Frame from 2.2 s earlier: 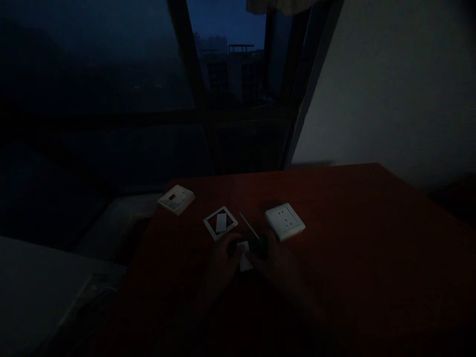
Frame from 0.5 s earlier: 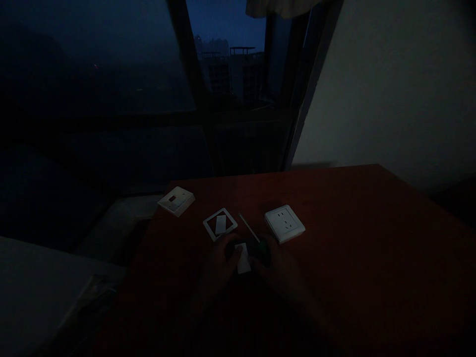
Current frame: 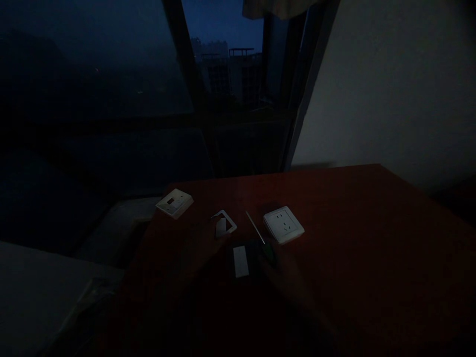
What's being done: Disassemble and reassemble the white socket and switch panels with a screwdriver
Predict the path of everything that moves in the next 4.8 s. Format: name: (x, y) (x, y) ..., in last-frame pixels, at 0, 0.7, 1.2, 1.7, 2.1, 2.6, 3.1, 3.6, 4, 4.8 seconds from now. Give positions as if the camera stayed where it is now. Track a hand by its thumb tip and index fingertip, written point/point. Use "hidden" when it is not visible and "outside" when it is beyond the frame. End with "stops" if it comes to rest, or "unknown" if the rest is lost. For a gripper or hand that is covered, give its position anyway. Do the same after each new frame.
white switch rocker: (221, 227) (223, 224) (255, 253) (259, 256) (254, 259) stops
left hand: (228, 233)/(224, 217) (219, 227)/(223, 221) (248, 259)/(247, 258) (244, 256)/(245, 251) (242, 261)/(240, 238) (246, 257)/(241, 239) stops
right hand: (263, 256)/(260, 242) (264, 258)/(260, 244) (264, 256)/(261, 253) (260, 253)/(263, 253) (258, 254)/(259, 252) (259, 254)/(261, 243) stops

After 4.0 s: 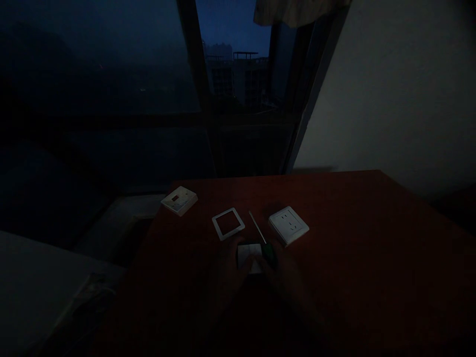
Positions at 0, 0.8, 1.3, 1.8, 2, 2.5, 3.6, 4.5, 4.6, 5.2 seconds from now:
green-handled screwdriver: (265, 243) (263, 239) (264, 243) (271, 246) (294, 252) stops
white switch frame: (228, 224) (228, 224) (228, 224) (228, 224) (229, 223) (229, 223) (255, 257) stops
left hand: (248, 254)/(246, 239) (249, 253)/(246, 238) (244, 262)/(244, 239) (231, 240)/(229, 225) (226, 232)/(225, 213) (231, 232)/(227, 210) (250, 279)/(252, 240) stops
right hand: (262, 256)/(262, 244) (262, 254)/(261, 242) (260, 261)/(260, 242) (273, 257)/(269, 248) (291, 262)/(289, 253) stops

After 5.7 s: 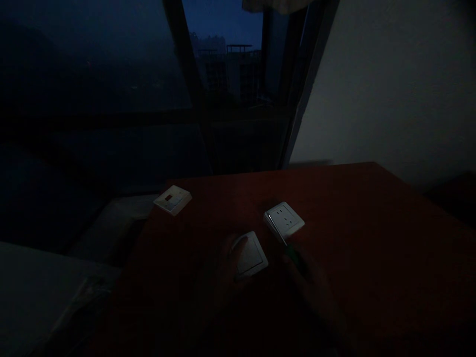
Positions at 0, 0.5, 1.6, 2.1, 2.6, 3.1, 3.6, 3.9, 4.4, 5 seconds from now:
green-handled screwdriver: (286, 245) (287, 245) (287, 247) (287, 247) (287, 246) (312, 211) (281, 219) (306, 229) (309, 275) (303, 279)
switch body with white rocker: (249, 255) (250, 254) (226, 238) (165, 230) (162, 230) (158, 233) stops
white switch rocker: (254, 253) (255, 252) (230, 236) (169, 229) (166, 228) stops
white switch frame: (249, 255) (250, 254) (226, 238) (165, 230) (162, 230) (158, 233) stops
white five-hole socket body: (284, 220) (284, 220) (284, 220) (284, 220) (284, 220) (284, 220) (268, 234) (257, 237) stops
white socket frame: (284, 221) (284, 221) (284, 221) (284, 221) (284, 221) (284, 221) (268, 234) (257, 237) stops
left hand: (246, 279)/(246, 238) (247, 278)/(247, 235) (226, 252)/(222, 220) (170, 234)/(162, 213) (169, 234)/(166, 209) (241, 243)/(242, 223) (271, 254)/(264, 220) (257, 254)/(255, 223) stops
right hand: (286, 257)/(284, 248) (287, 257)/(284, 249) (286, 258)/(283, 248) (286, 258)/(284, 248) (287, 258)/(284, 248) (309, 219)/(308, 218) (282, 227)/(282, 232) (305, 239)/(300, 243) (321, 293)/(311, 269) (316, 299)/(305, 277)

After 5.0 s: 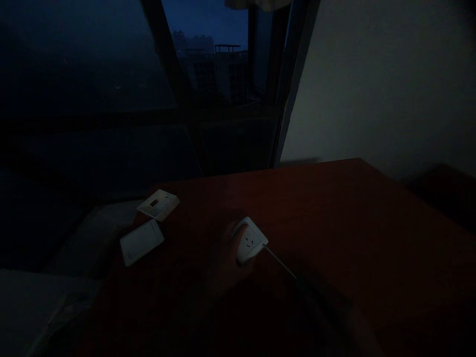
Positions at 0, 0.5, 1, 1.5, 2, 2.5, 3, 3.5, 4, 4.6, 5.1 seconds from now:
green-handled screwdriver: (296, 279) (296, 283) (296, 283) (290, 283) (288, 282) (289, 278) (283, 278) (299, 267) (300, 263) (303, 231) (293, 226)
white five-hole socket body: (248, 240) (249, 240) (249, 239) (245, 237) (244, 236) (244, 236) (251, 244) (256, 246) stops
white socket frame: (248, 240) (249, 240) (249, 239) (246, 237) (245, 236) (244, 236) (251, 242) (235, 225) (219, 226) stops
left hand: (249, 258)/(247, 226) (253, 255)/(244, 220) (253, 256)/(245, 220) (251, 253)/(243, 218) (250, 251)/(243, 217) (249, 250)/(242, 217) (257, 260)/(249, 221) (241, 240)/(232, 210) (237, 236)/(234, 216) (263, 269)/(254, 229) (262, 269)/(254, 229)
right hand: (309, 299)/(299, 277) (308, 304)/(298, 279) (307, 309)/(297, 282) (305, 293)/(293, 286) (302, 296)/(292, 297) (300, 295)/(291, 273) (291, 289)/(282, 276) (306, 279)/(299, 267) (307, 278)/(303, 265) (322, 227)/(321, 213) (297, 212)/(303, 212)

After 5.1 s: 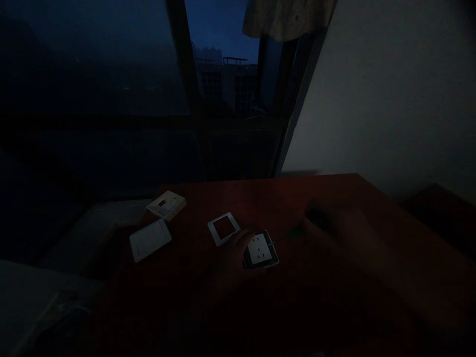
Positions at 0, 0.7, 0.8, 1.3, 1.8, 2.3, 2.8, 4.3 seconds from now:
green-handled screwdriver: (296, 232) (281, 231) (273, 228) (278, 225) (282, 225) (280, 224) (282, 222) (284, 226)
right hand: (301, 219)/(306, 220) (273, 210)/(289, 214) (265, 210)/(274, 211) (279, 208)/(280, 201) (281, 209)/(288, 204) (284, 210)/(285, 203) (286, 206)/(290, 201) (289, 212)/(281, 207)

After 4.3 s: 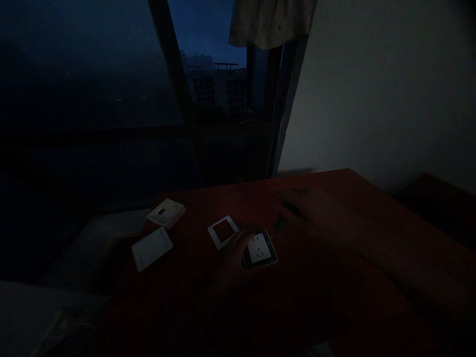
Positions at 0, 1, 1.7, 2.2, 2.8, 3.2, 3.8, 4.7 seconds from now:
green-handled screwdriver: (280, 224) (279, 224) (276, 224) (279, 225) (279, 223) (281, 223) (281, 225) (296, 228)
left hand: (266, 268)/(257, 234) (265, 269)/(258, 234) (266, 268)/(258, 234) (265, 269)/(257, 234) (265, 268)/(257, 234) (265, 268)/(257, 234) (265, 268)/(257, 234) (268, 246)/(270, 248)
right hand: (284, 211)/(276, 206) (284, 220)/(271, 202) (281, 219)/(266, 206) (281, 214)/(273, 196) (284, 211)/(278, 197) (283, 208)/(281, 197) (287, 211)/(279, 200) (317, 223)/(311, 227)

